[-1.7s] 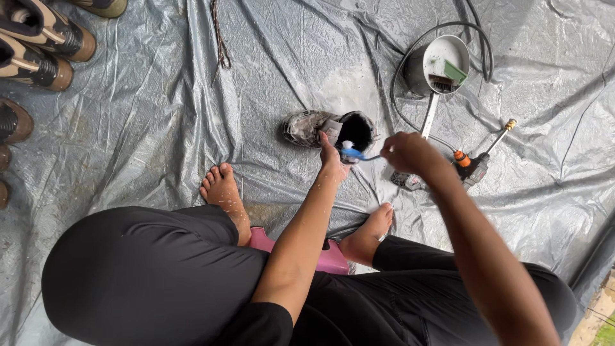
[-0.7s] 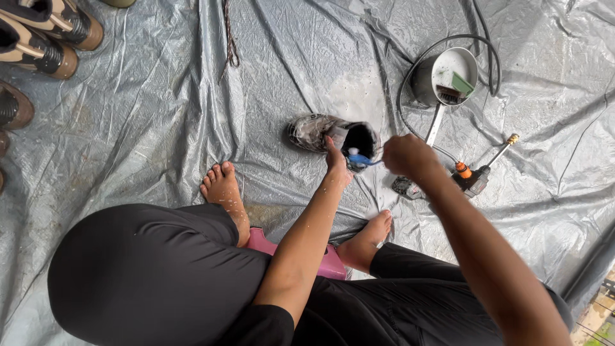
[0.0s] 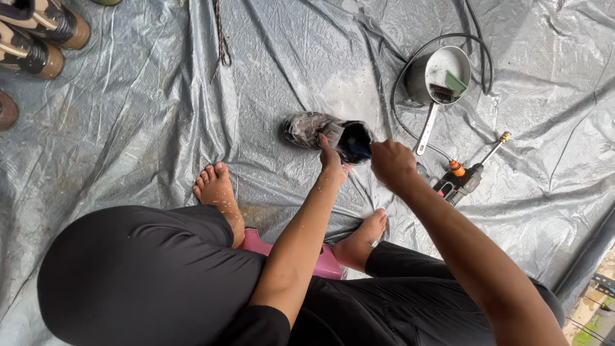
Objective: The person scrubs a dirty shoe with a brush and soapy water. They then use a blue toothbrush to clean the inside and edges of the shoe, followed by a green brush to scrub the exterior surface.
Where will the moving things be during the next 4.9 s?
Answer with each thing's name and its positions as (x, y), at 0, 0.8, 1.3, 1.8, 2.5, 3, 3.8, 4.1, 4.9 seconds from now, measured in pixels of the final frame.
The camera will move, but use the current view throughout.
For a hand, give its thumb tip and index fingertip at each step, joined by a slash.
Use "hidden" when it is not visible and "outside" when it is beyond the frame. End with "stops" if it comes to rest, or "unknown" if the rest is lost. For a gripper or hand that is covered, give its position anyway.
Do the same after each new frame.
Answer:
soapy brown hiking shoe: (328, 134) (328, 132) (331, 133) (331, 131) (332, 132) (347, 104) (338, 99) stops
blue long-handled brush: (363, 151) (377, 157) (354, 159) (363, 164) (361, 163) (363, 146) (352, 146) (356, 147) (374, 146)
left hand: (319, 131)/(331, 143) (318, 131)/(327, 147) (322, 125)/(337, 138) (321, 132)/(335, 138) (325, 127)/(336, 141) (355, 104)/(326, 119) (331, 106)/(336, 115) (337, 101)/(334, 115) (331, 110)/(330, 121)
right hand: (381, 168)/(382, 169) (399, 155)/(397, 157) (362, 166)/(360, 163) (383, 169)/(382, 168) (374, 171)/(371, 172) (386, 154)/(381, 151) (362, 153)/(360, 151) (365, 147)/(363, 150) (404, 146)/(398, 150)

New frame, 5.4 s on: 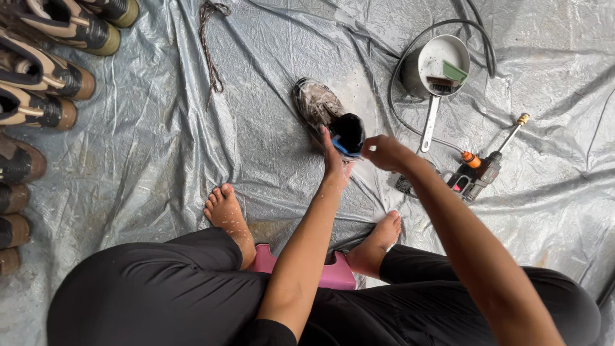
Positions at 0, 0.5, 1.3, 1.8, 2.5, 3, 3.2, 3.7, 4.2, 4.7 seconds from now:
soapy brown hiking shoe: (328, 114) (337, 128) (327, 112) (325, 113) (343, 111) (349, 107) (350, 109) (356, 115) (365, 116) (367, 112)
blue long-handled brush: (350, 153) (382, 152) (364, 151) (348, 159) (359, 153) (363, 150) (367, 144) (357, 157) (451, 83) (446, 85)
left hand: (320, 124)/(324, 133) (325, 126)/(324, 140) (320, 117)/(332, 136) (328, 116)/(340, 130) (342, 123)/(333, 147) (341, 121)/(336, 142) (334, 121)/(338, 141) (338, 132)/(338, 147) (356, 147)/(344, 120) (364, 120)/(364, 115)
right hand: (362, 151)/(363, 154) (401, 141)/(398, 145) (381, 141)/(381, 142) (358, 158)/(359, 155) (360, 142)/(366, 140) (368, 139)/(373, 139) (386, 127)/(382, 128) (359, 153)/(363, 152) (469, 89)/(466, 86) (475, 86)/(469, 83)

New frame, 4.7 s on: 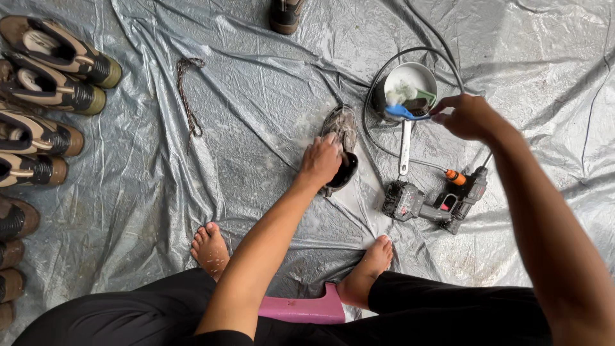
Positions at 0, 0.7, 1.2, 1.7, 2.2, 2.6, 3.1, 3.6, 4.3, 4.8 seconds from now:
soapy brown hiking shoe: (341, 146) (337, 149) (335, 150) (328, 153) (328, 150) (325, 157) (333, 158) (330, 158) (327, 165) (332, 158)
blue long-handled brush: (411, 115) (351, 175) (351, 181) (328, 185) (336, 188) (340, 190) (326, 195) (337, 193) (344, 200) (336, 183)
left hand: (338, 154)/(340, 149) (316, 187)/(348, 204) (314, 163)/(322, 182) (297, 155)/(312, 170) (297, 158)/(315, 163) (292, 154)/(309, 165) (304, 163)/(316, 172) (301, 163)/(317, 169) (294, 169)/(305, 188) (301, 161)/(326, 167)
right hand: (438, 116)/(433, 112) (368, 167)/(370, 169) (361, 168)/(367, 169) (339, 190)/(337, 190) (356, 186)/(355, 185) (359, 187)/(361, 185) (335, 203)/(333, 202) (353, 193)/(350, 193) (363, 204)/(362, 204) (352, 198)/(348, 195)

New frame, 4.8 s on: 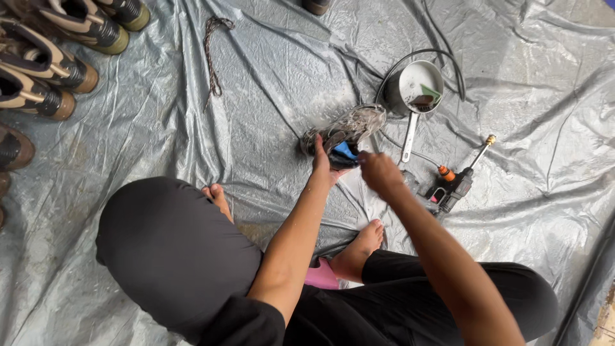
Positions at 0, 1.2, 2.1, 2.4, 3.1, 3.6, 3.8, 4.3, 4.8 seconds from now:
blue long-handled brush: (349, 154) (361, 157) (341, 160) (338, 162) (342, 162) (354, 157) (341, 154) (352, 154) (349, 155)
right hand: (363, 168)/(358, 167) (379, 167)/(374, 166) (349, 163)/(347, 161) (351, 166)/(348, 165) (347, 164)/(346, 162) (370, 156)/(368, 156) (348, 163)/(346, 162) (370, 155)/(364, 154) (361, 160)/(360, 159)

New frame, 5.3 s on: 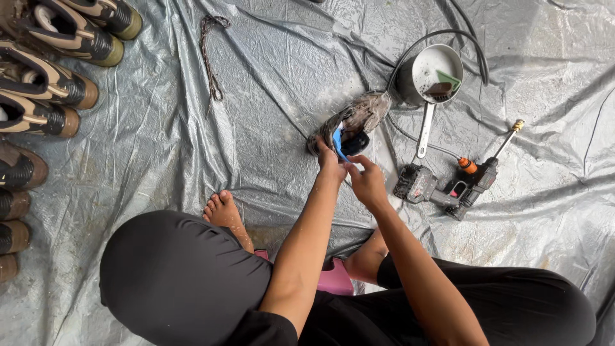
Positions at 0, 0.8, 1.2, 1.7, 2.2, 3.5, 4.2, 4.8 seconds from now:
soapy brown hiking shoe: (351, 122) (347, 124) (347, 124) (336, 120) (317, 121) stops
blue long-handled brush: (341, 152) (459, 97) (422, 91) (430, 90) (342, 122) (332, 125) (336, 121) (337, 124)
left hand: (317, 129)/(333, 142) (317, 133)/(310, 135) (345, 122)/(350, 118) (347, 93)/(339, 98) (311, 97)/(316, 103) (308, 105)/(314, 110) (309, 106)/(310, 114) (307, 101)/(307, 111)
right hand: (349, 167)/(347, 161) (469, 113)/(467, 106) (431, 100)/(428, 95) (439, 102)/(433, 96) (347, 144)/(345, 133) (339, 145)/(339, 138) (339, 139)/(340, 133) (342, 146)/(342, 138)

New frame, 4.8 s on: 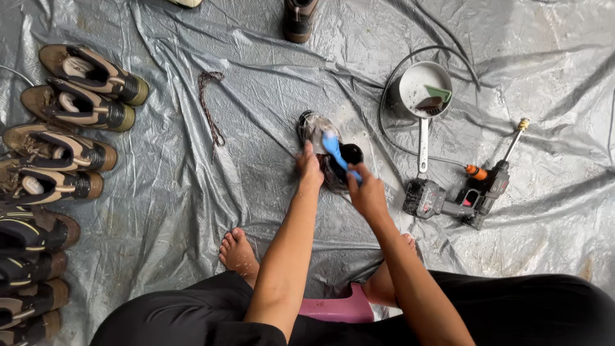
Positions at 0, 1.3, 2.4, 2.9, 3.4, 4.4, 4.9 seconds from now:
soapy brown hiking shoe: (328, 152) (335, 155) (338, 153) (341, 153) (344, 156) (343, 158) (338, 149)
blue long-handled brush: (339, 157) (342, 163) (341, 164) (338, 158) (349, 161) (355, 159) (340, 147)
left hand: (311, 136)/(313, 144) (336, 119)/(332, 114) (324, 124)/(327, 118) (323, 123)/(328, 116) (327, 123)/(330, 116) (322, 125)/(329, 118) (318, 121)/(319, 112)
right hand: (347, 177)/(347, 169) (345, 173)/(350, 177) (346, 170)/(350, 175) (348, 172)/(343, 164) (362, 179)/(359, 176) (368, 174)/(367, 173) (338, 153)/(346, 149)

